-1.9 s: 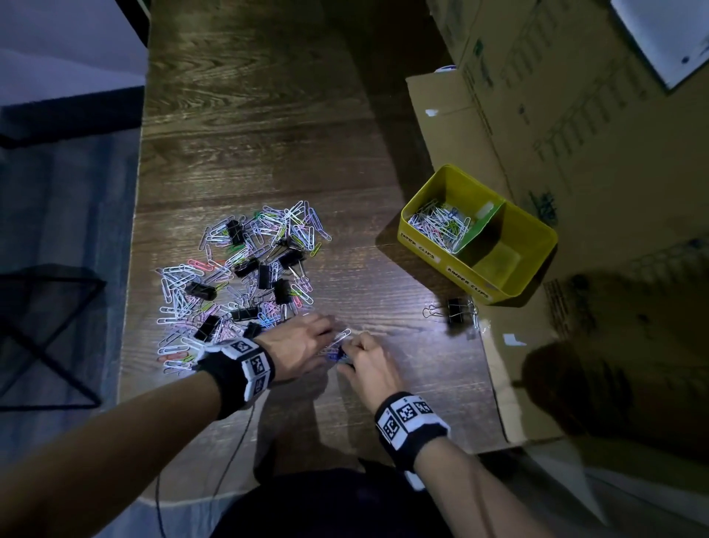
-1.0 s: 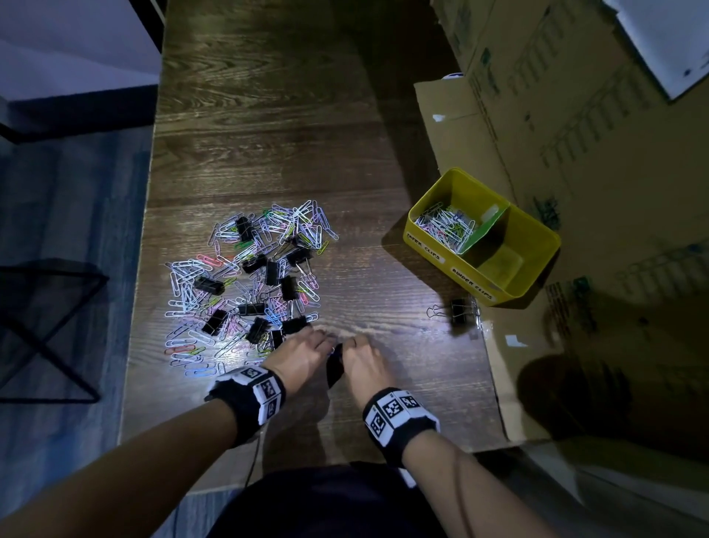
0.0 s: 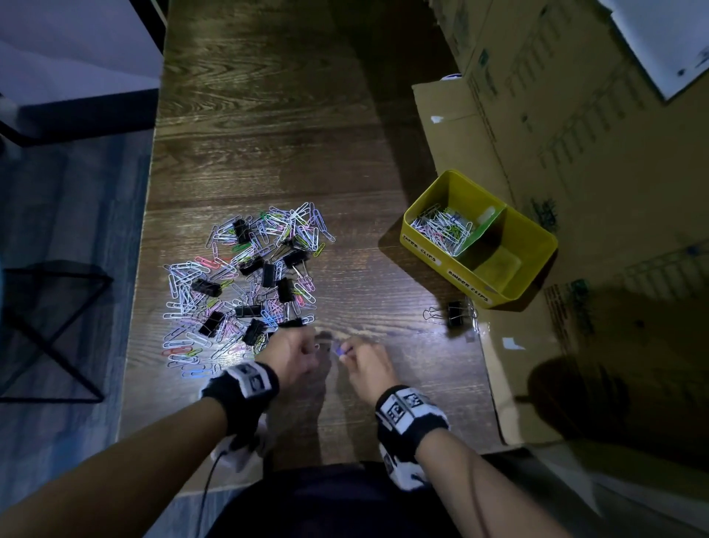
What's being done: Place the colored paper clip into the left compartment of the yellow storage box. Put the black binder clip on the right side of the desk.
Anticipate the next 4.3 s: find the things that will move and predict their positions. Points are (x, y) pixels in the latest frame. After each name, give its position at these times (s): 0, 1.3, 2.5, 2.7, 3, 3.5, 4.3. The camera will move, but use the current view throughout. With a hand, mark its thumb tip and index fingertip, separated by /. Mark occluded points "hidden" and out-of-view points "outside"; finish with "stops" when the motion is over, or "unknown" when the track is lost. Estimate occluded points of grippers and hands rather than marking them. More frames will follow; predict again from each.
black binder clip: (290, 324) (290, 324) (365, 291) (378, 286) stops
bunch of colored paper clips: hidden hidden (234, 350) (234, 350) (234, 350) (226, 362) (253, 363)
left hand: (313, 357)/(314, 358) (281, 278)/(278, 284) (242, 310)/(253, 278) (204, 306)/(214, 292) (183, 362)/(179, 344) (204, 374)/(184, 343) (254, 375)/(254, 346)
right hand: (348, 355)/(342, 351) (354, 271)/(347, 265) (322, 319)/(332, 298) (341, 317)/(353, 289) (287, 353)/(276, 323) (256, 379)/(258, 332) (266, 376)/(261, 343)

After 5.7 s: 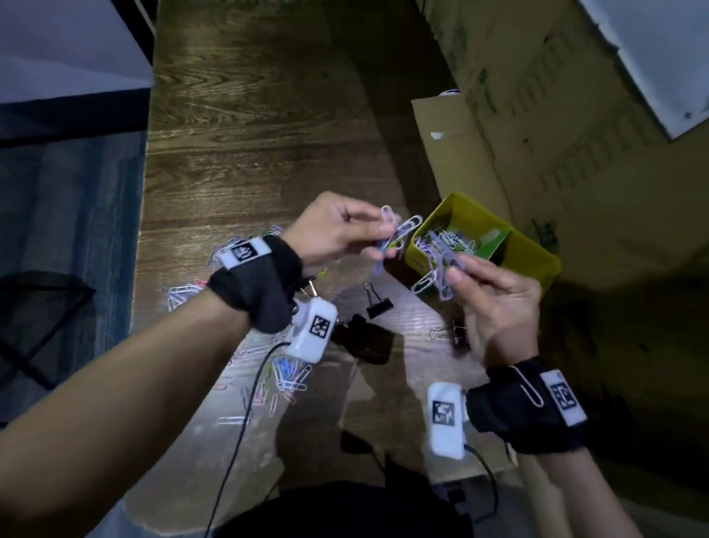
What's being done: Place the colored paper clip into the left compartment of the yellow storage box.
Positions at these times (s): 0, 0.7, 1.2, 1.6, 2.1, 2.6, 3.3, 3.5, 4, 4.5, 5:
bunch of colored paper clips: (419, 253) (446, 246) hidden hidden hidden hidden hidden hidden hidden hidden hidden
bunch of colored paper clips: (275, 383) (275, 383) (291, 383) (271, 399) (271, 400) (278, 393) (281, 392) (282, 392) (300, 344) (462, 217) (442, 250)
left hand: (390, 233)/(399, 229) (396, 239)/(404, 238) (278, 392)/(312, 369) (227, 433)/(232, 378) (235, 426)/(238, 371) (264, 409)/(270, 354) (266, 396)/(273, 386) (261, 394)/(267, 383) (276, 360)/(275, 352) (448, 231)/(449, 226) (402, 237)/(412, 233)
right hand: (454, 274)/(457, 255) (463, 222)/(465, 216) (354, 283)/(342, 273) (289, 403)/(287, 361) (271, 430)/(277, 357) (279, 419)/(281, 360) (289, 400)/(295, 393) (295, 394)/(296, 389) (311, 354)/(319, 356) (463, 228)/(466, 217) (448, 236)/(454, 227)

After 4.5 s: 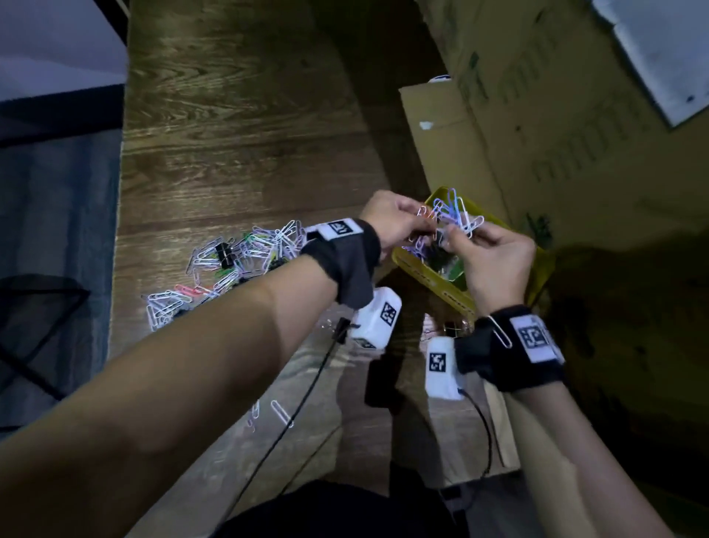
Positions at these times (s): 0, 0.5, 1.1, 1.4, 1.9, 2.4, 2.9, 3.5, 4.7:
yellow storage box: (468, 253) (468, 253) (468, 253) (468, 253) (468, 253) (468, 253) (468, 253) (468, 253) (426, 274)
bunch of colored paper clips: (449, 215) (430, 248) hidden hidden hidden hidden hidden hidden hidden
small bunch of colored paper clips: (266, 414) (266, 414) (260, 405) (257, 405) (266, 403) (267, 402) (268, 400) (325, 316) hidden
left hand: (434, 230)/(434, 226) (385, 238)/(395, 233) (234, 407)/(245, 378) (255, 426)/(243, 393) (248, 429)/(248, 429) (253, 422)/(260, 402) (251, 428)/(256, 421) (298, 318)/(303, 303) (331, 305)/(342, 295)
right hand: (447, 228)/(450, 216) (435, 234)/(443, 224) (286, 418)/(293, 397) (284, 413)/(277, 409) (277, 406)/(266, 400) (289, 406)/(284, 403) (278, 407)/(287, 407) (349, 321)/(342, 321) (361, 269)/(356, 257)

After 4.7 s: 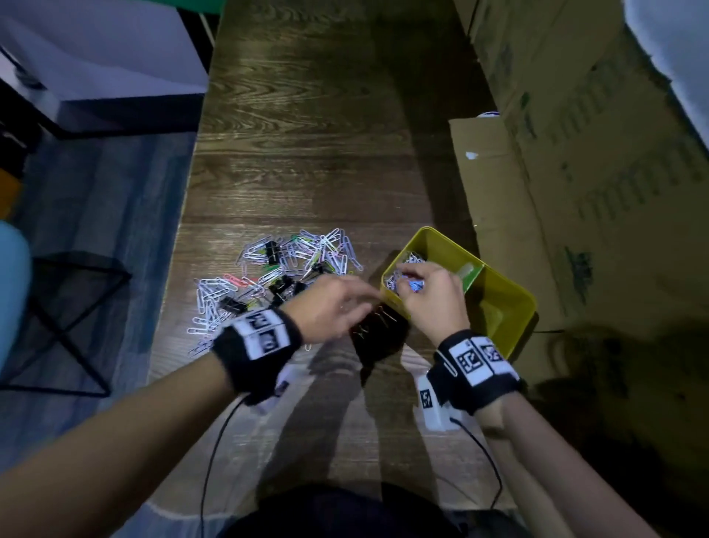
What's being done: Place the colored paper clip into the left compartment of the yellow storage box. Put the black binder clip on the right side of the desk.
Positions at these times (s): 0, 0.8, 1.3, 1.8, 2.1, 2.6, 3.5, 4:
black binder clip: (233, 305) (233, 305) (234, 302) (223, 257) (233, 247) (238, 238) stops
black binder clip: hidden (210, 336) (232, 311) (217, 260) (225, 250) (224, 262) stops
bunch of black binder clips: hidden (284, 295) (306, 275) (328, 273) (336, 271) (341, 281) stops
bunch of colored paper clips: hidden hidden hidden (257, 327) (257, 327) (267, 330) (282, 354) (279, 355)
left hand: (370, 308)/(380, 300) (216, 344)/(222, 322) (247, 320)/(229, 298) (222, 262)/(220, 251) (233, 256)/(231, 239) (241, 313)/(218, 283) (277, 378)/(285, 340) (270, 370)/(266, 335)
right hand: (401, 278)/(396, 268) (286, 321)/(267, 305) (291, 299)/(293, 285) (312, 295)/(315, 280) (326, 296)/(326, 275) (324, 338)/(311, 317) (293, 354)/(288, 323) (284, 374)/(288, 331)

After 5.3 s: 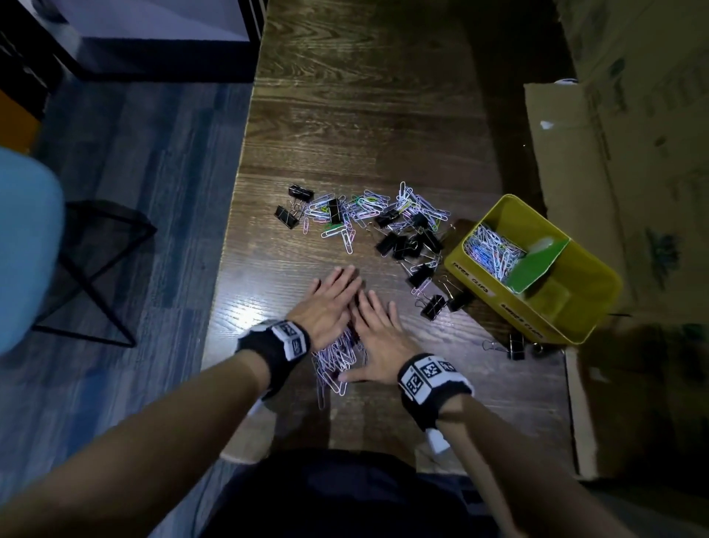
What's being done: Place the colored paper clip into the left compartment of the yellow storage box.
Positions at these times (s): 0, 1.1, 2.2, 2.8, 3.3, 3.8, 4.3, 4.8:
bunch of colored paper clips: (339, 353) (354, 318) (504, 247) (510, 251) hidden hidden hidden hidden
bunch of colored paper clips: hidden (327, 357) (327, 357) (346, 368) (333, 357) (335, 350) (334, 344) (344, 334)
left hand: (344, 311)/(358, 276) (323, 307)/(322, 297) (450, 227)/(470, 230) (354, 356)/(376, 336) (332, 404)/(331, 323) (322, 385)/(336, 322) (325, 340)/(323, 342) (317, 339)/(322, 327)
right hand: (337, 377)/(353, 300) (378, 331)/(386, 309) (511, 246)/(521, 231) (444, 274)/(437, 263) (346, 398)/(362, 383) (336, 386)/(349, 317) (356, 352)/(356, 350) (359, 342)/(367, 325)

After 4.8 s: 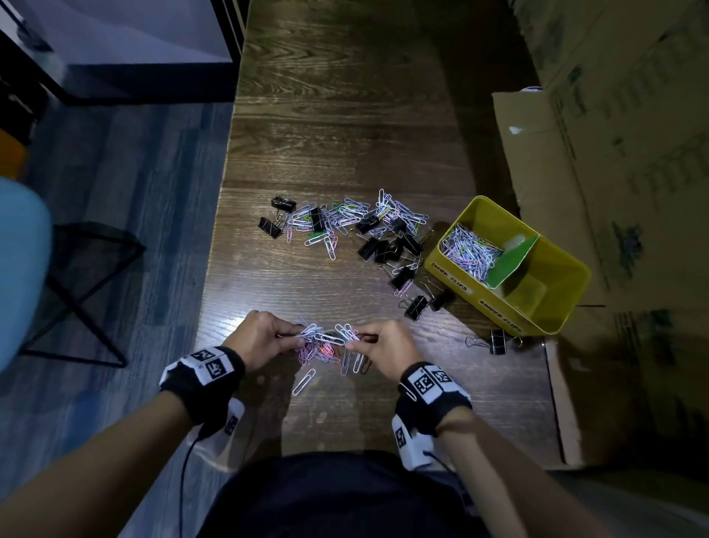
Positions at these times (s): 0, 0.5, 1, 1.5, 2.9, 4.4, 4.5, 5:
bunch of colored paper clips: (329, 338) (369, 293) (495, 249) (473, 240) (468, 252) hidden hidden hidden
left hand: (303, 345)/(307, 333) (340, 291)/(346, 285) (484, 246)/(482, 243) (462, 250)/(466, 250) (324, 381)/(314, 331) (302, 355)/(306, 342) stops
right hand: (344, 345)/(352, 328) (391, 308)/(398, 289) (498, 251)/(511, 230) (479, 236)/(480, 225) (335, 375)/(330, 316) (348, 355)/(344, 356) (347, 356)/(340, 356) (344, 342)/(345, 345)

